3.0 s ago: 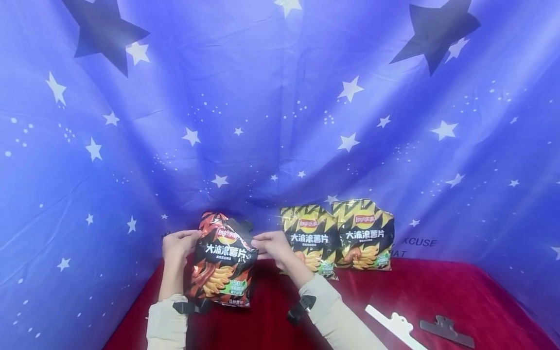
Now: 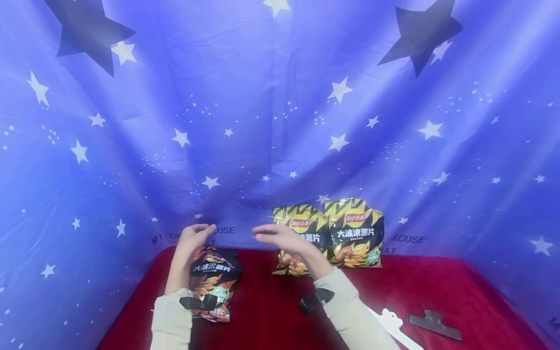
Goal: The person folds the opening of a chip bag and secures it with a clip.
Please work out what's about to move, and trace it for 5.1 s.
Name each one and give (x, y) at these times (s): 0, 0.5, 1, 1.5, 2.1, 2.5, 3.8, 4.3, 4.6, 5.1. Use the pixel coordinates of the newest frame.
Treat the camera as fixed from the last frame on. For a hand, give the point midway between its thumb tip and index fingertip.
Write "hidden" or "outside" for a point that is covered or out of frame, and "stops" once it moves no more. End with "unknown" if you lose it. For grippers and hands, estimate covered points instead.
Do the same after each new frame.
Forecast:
left hand: (218, 228) (255, 212) (270, 219) (276, 229) (278, 235) (281, 236) stops
right hand: (261, 234) (321, 214) (343, 218) (342, 231) (340, 234) (339, 235) unknown

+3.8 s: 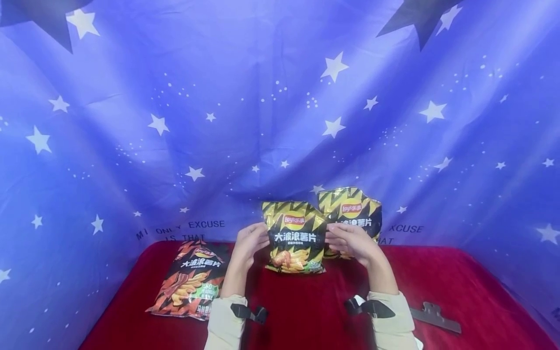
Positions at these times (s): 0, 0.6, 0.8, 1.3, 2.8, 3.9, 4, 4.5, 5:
yellow and black chip bag: (295, 237) (294, 240) (294, 242) (294, 244) (293, 268) stops
left hand: (274, 226) (275, 224) (276, 224) (275, 226) (269, 246) (269, 241) (269, 239) (285, 223) (304, 229)

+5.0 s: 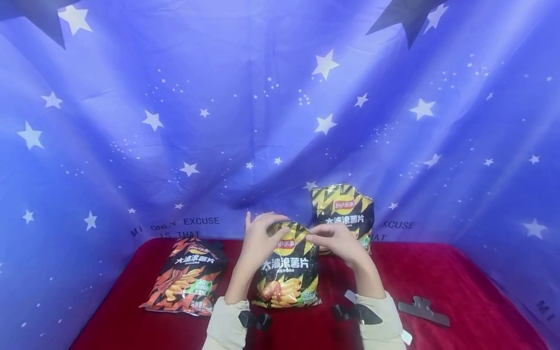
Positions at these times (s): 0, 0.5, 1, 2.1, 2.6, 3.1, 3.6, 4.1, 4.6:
right hand: (313, 238) (304, 232) (300, 232) (320, 241) (322, 242) (322, 243) stops

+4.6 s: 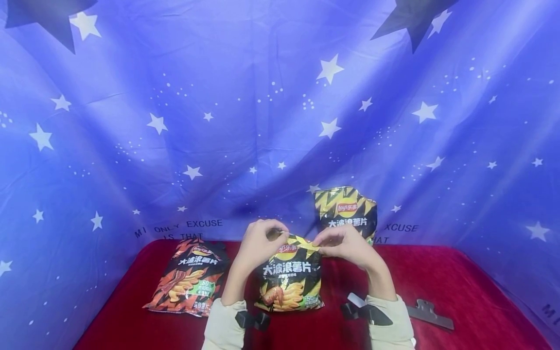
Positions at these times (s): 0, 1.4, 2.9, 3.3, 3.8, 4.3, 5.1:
right hand: (323, 248) (315, 244) (312, 244) (313, 247) (314, 249) (317, 249) (319, 250)

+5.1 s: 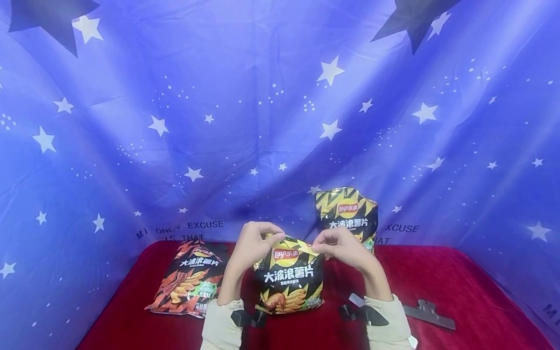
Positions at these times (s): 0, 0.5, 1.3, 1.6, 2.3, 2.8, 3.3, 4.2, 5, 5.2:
white bag clip: (381, 318) (381, 318) (381, 318) (381, 318) (381, 318) (381, 320) (381, 318) (364, 256) (339, 231) (334, 227)
right hand: (320, 251) (318, 249) (350, 259) (373, 283) (390, 308) (386, 311) (389, 313) (377, 254) (355, 226) (350, 220)

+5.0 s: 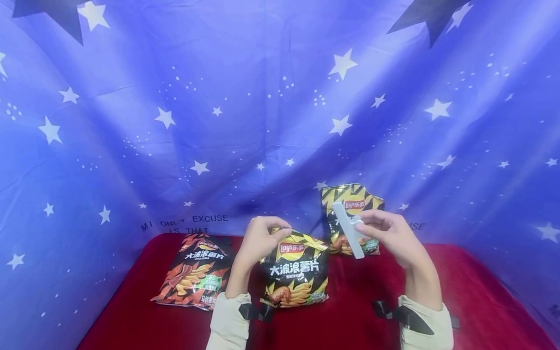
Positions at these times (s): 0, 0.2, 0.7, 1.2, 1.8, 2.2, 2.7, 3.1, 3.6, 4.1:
white bag clip: (348, 229) (343, 226) (334, 226) (334, 230) (328, 231) (319, 234) (313, 237) (312, 240) stops
right hand: (363, 224) (358, 218) (349, 217) (349, 220) (341, 220) (332, 224) (325, 228) (321, 230) stops

